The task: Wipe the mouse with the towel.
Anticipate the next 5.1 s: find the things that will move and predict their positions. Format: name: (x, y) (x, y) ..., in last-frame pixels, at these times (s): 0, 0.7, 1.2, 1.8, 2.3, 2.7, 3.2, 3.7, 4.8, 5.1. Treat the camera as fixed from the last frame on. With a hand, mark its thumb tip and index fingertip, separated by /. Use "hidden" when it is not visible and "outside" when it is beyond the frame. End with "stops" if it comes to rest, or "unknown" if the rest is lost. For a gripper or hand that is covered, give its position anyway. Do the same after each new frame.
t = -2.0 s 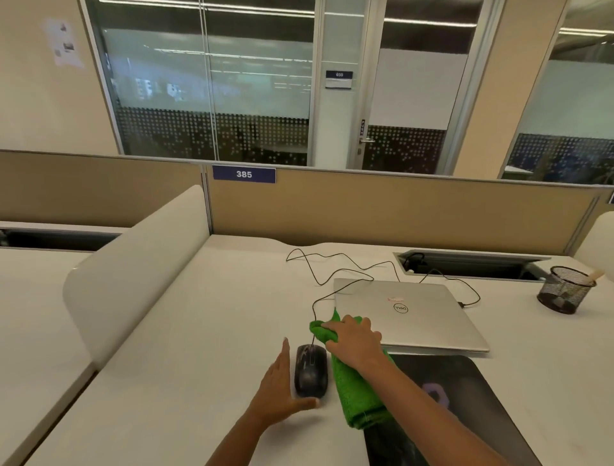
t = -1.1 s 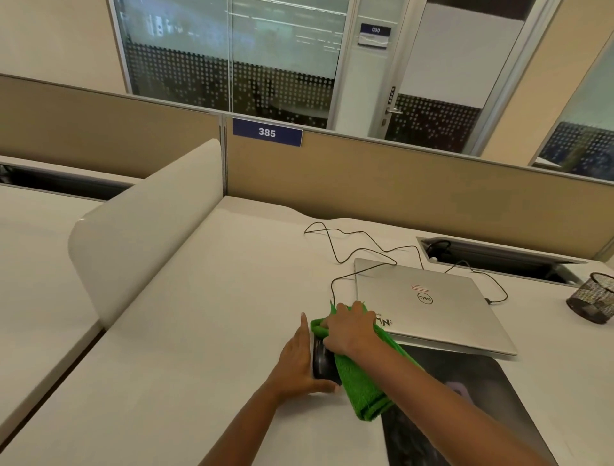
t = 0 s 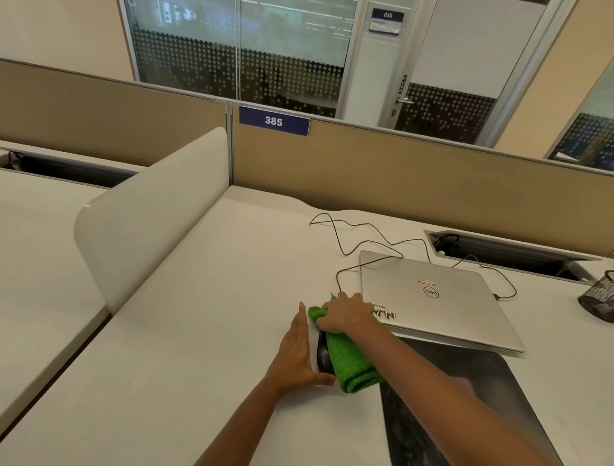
green towel: (348, 354) (350, 414) (386, 384) (354, 414) (343, 443) (343, 458) (389, 407) (352, 349) (359, 364) (361, 374)
black wired mouse: (325, 352) (329, 340) (335, 352) (329, 343) (336, 339) (335, 344) (333, 351) (327, 346) (328, 352) (328, 357)
left hand: (345, 377)/(304, 301) (335, 360)/(304, 303) (321, 366)/(312, 311) (327, 304)/(332, 327) (324, 309)/(333, 327) (322, 314)/(334, 325) (323, 357)/(307, 310) (342, 370)/(325, 326) (347, 375)/(307, 309) (345, 374)/(304, 309)
right hand: (320, 321)/(326, 307) (314, 369)/(311, 355) (352, 330)/(347, 309) (324, 365)/(320, 334) (314, 398)/(315, 365) (315, 418)/(316, 390) (356, 354)/(349, 328) (328, 314)/(335, 301) (334, 332)/(317, 313) (332, 342)/(312, 326)

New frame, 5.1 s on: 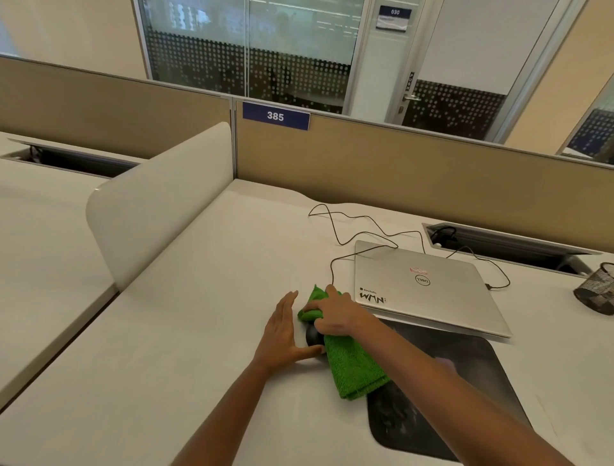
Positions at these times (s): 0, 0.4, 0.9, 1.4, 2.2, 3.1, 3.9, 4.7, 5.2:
green towel: (347, 351) (345, 380) (370, 345) (345, 349) (352, 402) (342, 394) (362, 388) (357, 423) (354, 337)
black wired mouse: (316, 333) (319, 331) (324, 327) (316, 330) (322, 321) (323, 316) (322, 330) (323, 324) (322, 329)
left hand: (330, 348)/(296, 290) (317, 349)/(296, 292) (326, 356)/(303, 297) (325, 353)/(305, 298) (319, 350)/(305, 299) (322, 350)/(304, 300) (283, 333)/(317, 304) (277, 329)/(320, 306) (318, 339)/(324, 310)
right hand: (320, 321)/(302, 306) (307, 354)/(295, 337) (348, 301)/(340, 288) (323, 309)/(319, 296) (316, 347)/(307, 336) (314, 349)/(307, 322) (339, 340)/(332, 312) (326, 371)/(318, 349) (335, 301)/(331, 285)

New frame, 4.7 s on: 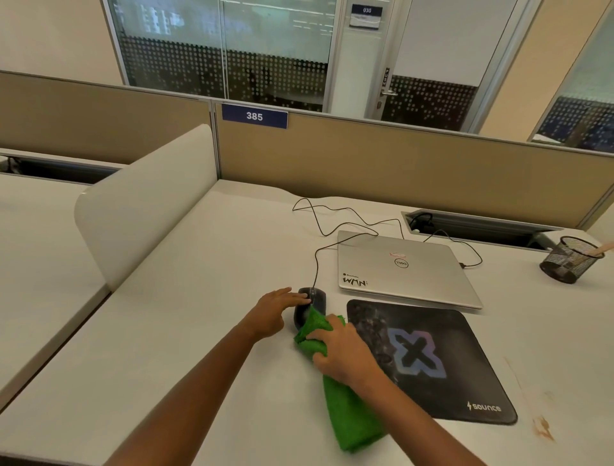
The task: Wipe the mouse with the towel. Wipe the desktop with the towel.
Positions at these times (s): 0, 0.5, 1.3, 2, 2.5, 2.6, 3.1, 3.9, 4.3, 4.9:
green towel: (343, 392) (338, 317) (352, 361) (385, 356) (423, 382) (431, 387) (453, 369) (551, 343) (551, 351) (557, 353)
left hand: (266, 315)/(305, 292) (305, 322)/(309, 295) (305, 322)/(304, 299) (346, 317)/(348, 308) (409, 339)/(408, 332) (415, 346)/(414, 337) (443, 330)/(435, 321) (454, 337)/(441, 315) (453, 337)/(439, 317) (379, 326)/(365, 310)
right hand: (313, 348)/(306, 330) (319, 285)/(316, 272) (320, 322)/(313, 304) (371, 308)/(376, 277) (418, 330)/(415, 300) (431, 340)/(437, 303) (454, 356)/(456, 337) (556, 330)/(551, 324) (553, 345)/(559, 347) (470, 341)/(471, 328)

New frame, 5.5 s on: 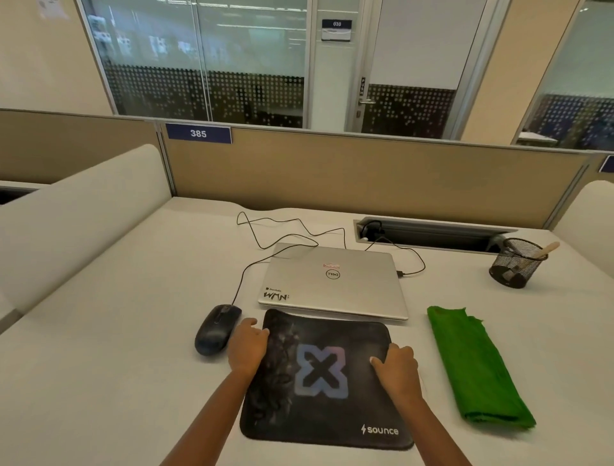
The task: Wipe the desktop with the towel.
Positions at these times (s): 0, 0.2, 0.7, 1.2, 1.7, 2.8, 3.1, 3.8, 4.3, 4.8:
green towel: (476, 368) (476, 368) (476, 368) (476, 368) (476, 368) (476, 368) (476, 368) (468, 361) (428, 354) (306, 365)
black mouse pad with X logo: (324, 375) (324, 371) (328, 347) (330, 299) (328, 287) (324, 292) stops
left hand: (263, 328)/(255, 319) (269, 319)/(270, 318) (292, 293)/(298, 291) (285, 252)/(285, 246) (285, 252)/(283, 252) (330, 307)/(324, 285) (353, 325)/(349, 300) (371, 348)/(365, 322) (324, 342)/(320, 314) (236, 327)/(221, 296)
right hand: (373, 351)/(389, 347) (382, 349)/(394, 349) (391, 337)/(401, 339) (401, 293)/(399, 300) (390, 267)/(393, 264) (367, 304)/(367, 296) (425, 324)/(434, 309) (453, 361)/(471, 342) (420, 352)/(430, 331) (297, 358)/(313, 332)

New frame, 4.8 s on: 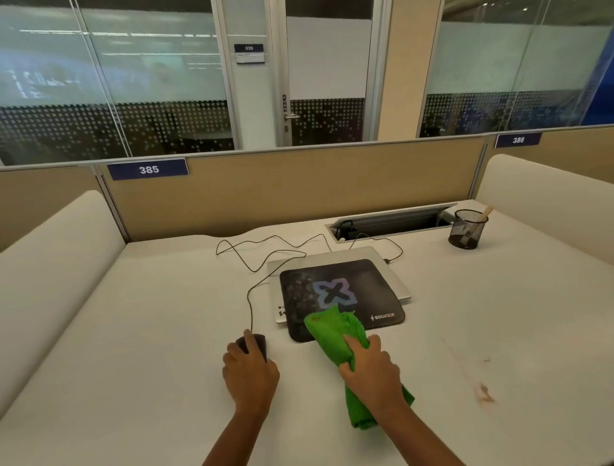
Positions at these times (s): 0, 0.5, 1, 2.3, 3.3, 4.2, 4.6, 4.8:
green towel: (353, 363) (344, 372) (265, 362) (294, 406) (334, 407) (353, 412) (414, 387) (434, 373)
black wired mouse: (251, 354) (224, 346) (207, 342) (195, 369) (237, 366) (249, 368) stops
left hand: (270, 353)/(244, 327) (240, 348)/(207, 319) (221, 346)/(188, 320) (207, 379)/(176, 347) (252, 374)/(222, 343) (301, 362)/(284, 328) (359, 367)/(343, 330) (375, 359)/(364, 327)
right hand: (344, 359)/(346, 332) (323, 361)/(332, 332) (242, 350)/(257, 321) (262, 401)/(275, 365) (302, 399)/(313, 363) (321, 401)/(333, 365) (382, 371)/(397, 342) (402, 356)/(417, 331)

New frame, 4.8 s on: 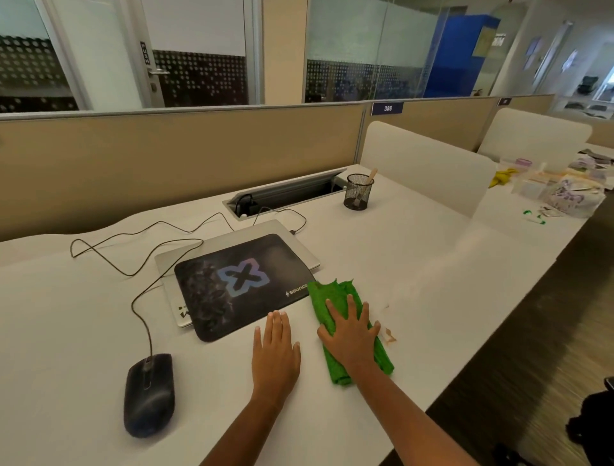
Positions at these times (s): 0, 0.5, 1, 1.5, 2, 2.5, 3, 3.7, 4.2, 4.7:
green towel: (348, 330) (400, 327) (498, 399) (424, 349) (379, 368) (511, 405) (334, 381) (491, 412) (382, 364) (330, 348)
left hand: (295, 335)/(280, 306) (321, 330)/(316, 304) (370, 358)/(362, 328) (337, 340)/(326, 313) (301, 342)/(299, 315) (303, 348)/(302, 326) (292, 351)/(290, 332) (308, 353)/(304, 329) (317, 344)/(319, 331) (327, 317)/(325, 308)
right hand: (319, 324)/(330, 296) (376, 315)/(392, 296) (486, 377)/(505, 365) (404, 327)/(420, 307) (356, 354)/(369, 326) (495, 382)/(509, 365) (312, 365)/(324, 336) (481, 385)/(496, 369) (367, 340)/(375, 311) (313, 333)/(320, 296)

